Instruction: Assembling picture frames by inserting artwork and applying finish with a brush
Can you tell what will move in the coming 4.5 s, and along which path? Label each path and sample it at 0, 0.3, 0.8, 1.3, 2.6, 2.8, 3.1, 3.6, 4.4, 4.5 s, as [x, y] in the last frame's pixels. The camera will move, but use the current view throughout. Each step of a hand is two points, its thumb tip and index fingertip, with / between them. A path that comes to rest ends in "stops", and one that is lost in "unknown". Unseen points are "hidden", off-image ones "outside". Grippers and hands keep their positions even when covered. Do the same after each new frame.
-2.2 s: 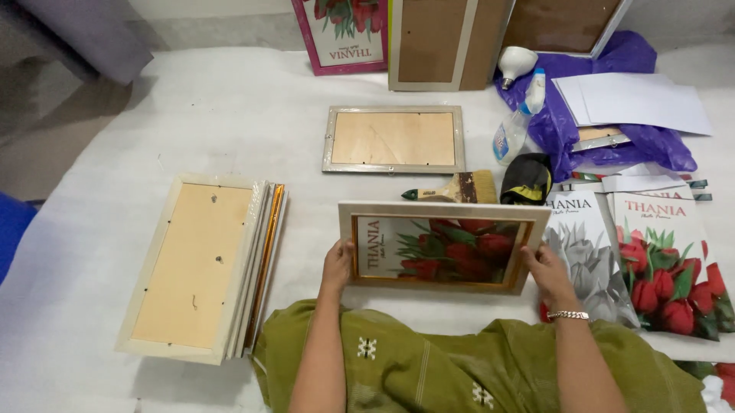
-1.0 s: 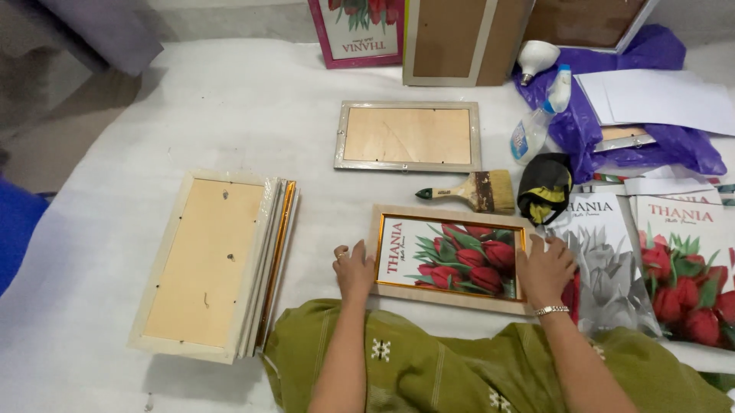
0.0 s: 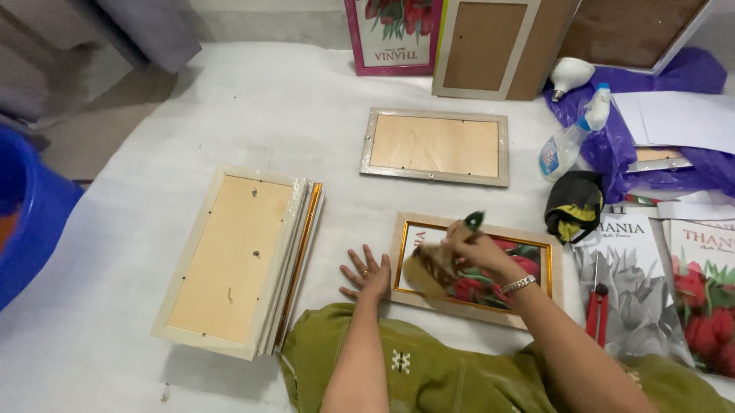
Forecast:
wide paintbrush with green-tipped handle: [440, 258] [439, 208] [446, 194] [438, 209] [420, 265] [431, 203] [433, 266] [470, 263] [521, 272] [528, 274]
left hand: [385, 254]/[363, 247] [384, 253]/[364, 246] [380, 252]/[363, 247] [379, 251]/[363, 246] [377, 253]/[361, 248] [382, 252]/[361, 247] [387, 253]/[361, 246] [398, 261]/[360, 244] stops
right hand: [446, 233]/[450, 233] [428, 205]/[436, 206] [433, 199]/[441, 205] [429, 206]/[434, 206] [408, 264]/[415, 256] [421, 213]/[429, 208] [427, 269]/[427, 250] [464, 261]/[467, 249] [517, 272]/[511, 260] [524, 273]/[518, 263]

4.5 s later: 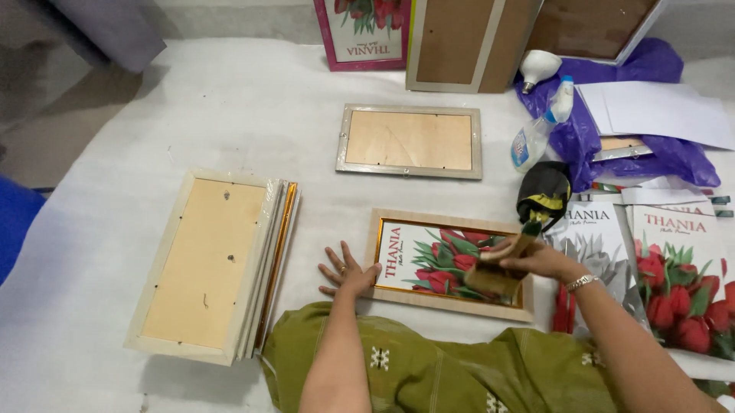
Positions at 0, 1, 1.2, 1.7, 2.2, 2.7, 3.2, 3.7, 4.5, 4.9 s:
wide paintbrush with green-tipped handle: [504, 265] [525, 286] [543, 221] [540, 211] [503, 250] [383, 214] [498, 248] [397, 203] [406, 194] [532, 282]
left hand: [378, 263]/[341, 243] [379, 265]/[342, 242] [378, 265]/[341, 243] [376, 264]/[341, 242] [376, 265]/[341, 243] [367, 254]/[342, 244] stops
right hand: [501, 265]/[495, 255] [507, 268]/[531, 274] [528, 224]/[542, 231] [528, 208]/[538, 207] [499, 253]/[492, 237] [382, 225]/[377, 209] [498, 249]/[493, 238] [386, 205]/[389, 184] [400, 197]/[408, 184] [530, 284]/[526, 278]

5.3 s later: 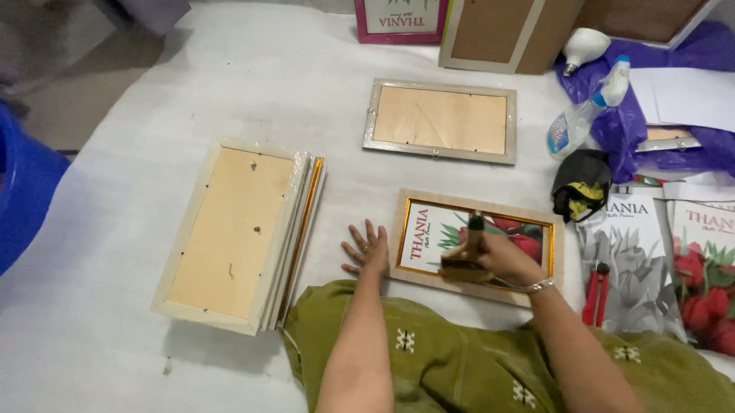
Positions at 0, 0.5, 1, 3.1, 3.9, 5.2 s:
wide paintbrush with green-tipped handle: [470, 255] [452, 229] [424, 248] [528, 221] [449, 226] [609, 269]
left hand: [381, 226]/[365, 222] [372, 225]/[363, 220] [360, 221]/[356, 226] [377, 244]/[338, 244] [383, 241]/[337, 243] [387, 242]/[340, 242]
right hand: [464, 261]/[464, 252] [447, 240]/[452, 232] [425, 252]/[429, 241] [530, 221]/[529, 209] [462, 235]/[456, 218] [601, 274]/[599, 267]

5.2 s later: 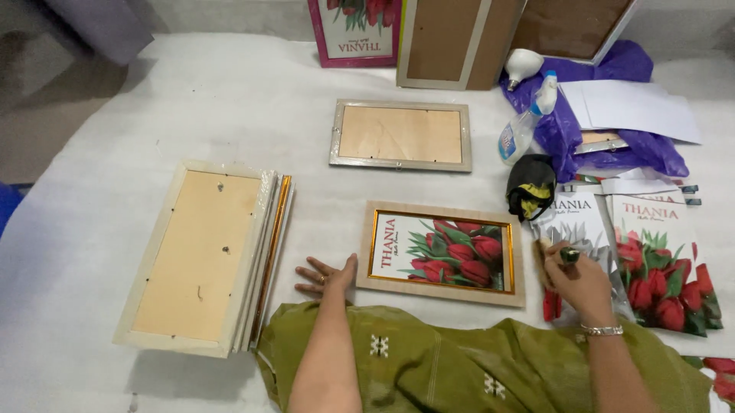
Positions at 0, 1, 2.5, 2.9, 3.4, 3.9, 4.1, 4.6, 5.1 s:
wide paintbrush with green-tipped handle: [551, 259] [464, 209] [448, 221] [454, 227] [375, 204] [393, 215] [395, 180] [402, 262] [525, 269]
right hand: [545, 264]/[543, 258] [464, 220]/[464, 213] [451, 224]/[450, 220] [461, 230]/[450, 216] [377, 210]/[374, 203] [386, 208]/[395, 208] [388, 179]/[394, 175] [407, 263]/[404, 257] [521, 261]/[538, 267]

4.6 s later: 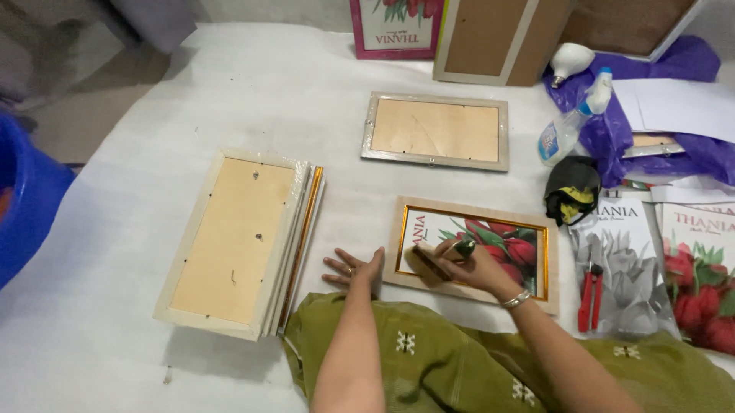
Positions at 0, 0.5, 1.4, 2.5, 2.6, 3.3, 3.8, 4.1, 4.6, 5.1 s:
wide paintbrush with green-tipped handle: [438, 260] [566, 277] [554, 229] [491, 259] [445, 246] [569, 272] [408, 244] [534, 258] [430, 225] [534, 228]
left hand: [382, 247]/[336, 251] [381, 249]/[334, 252] [382, 246]/[333, 251] [372, 242]/[334, 252] stops
right hand: [442, 263]/[440, 256] [562, 268]/[581, 277] [540, 231]/[550, 230] [487, 255]/[493, 238] [440, 255]/[444, 235] [546, 270]/[561, 274] [407, 248]/[410, 240] [527, 253]/[542, 253] [429, 234]/[435, 222] [536, 217]/[541, 222]

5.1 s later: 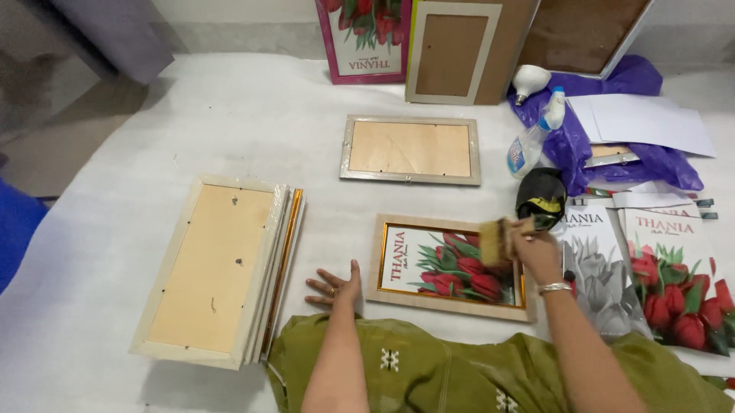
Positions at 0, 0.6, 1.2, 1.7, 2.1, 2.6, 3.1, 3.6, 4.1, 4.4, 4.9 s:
wide paintbrush with green-tipped handle: [508, 239] [393, 224] [541, 243] [377, 251] [537, 278] [567, 275] [512, 284] [480, 270] [457, 254] [435, 247] [406, 263]
left hand: [353, 259]/[318, 271] [374, 264]/[318, 272] [371, 268]/[316, 271] [347, 258]/[317, 270] [348, 260]/[317, 270] [386, 275]/[367, 262] [376, 274]/[365, 268] [377, 276]/[365, 270] [382, 270]/[370, 271] [364, 264]/[354, 265] [352, 261]/[348, 258]
right hand: [508, 228]/[514, 233] [391, 226]/[395, 215] [527, 246]/[538, 244] [377, 253]/[377, 246] [530, 274]/[544, 276] [568, 273]/[575, 265] [519, 269]/[519, 264] [487, 256]/[502, 270] [456, 249]/[458, 238] [434, 239]/[441, 234] [407, 251]/[408, 247]

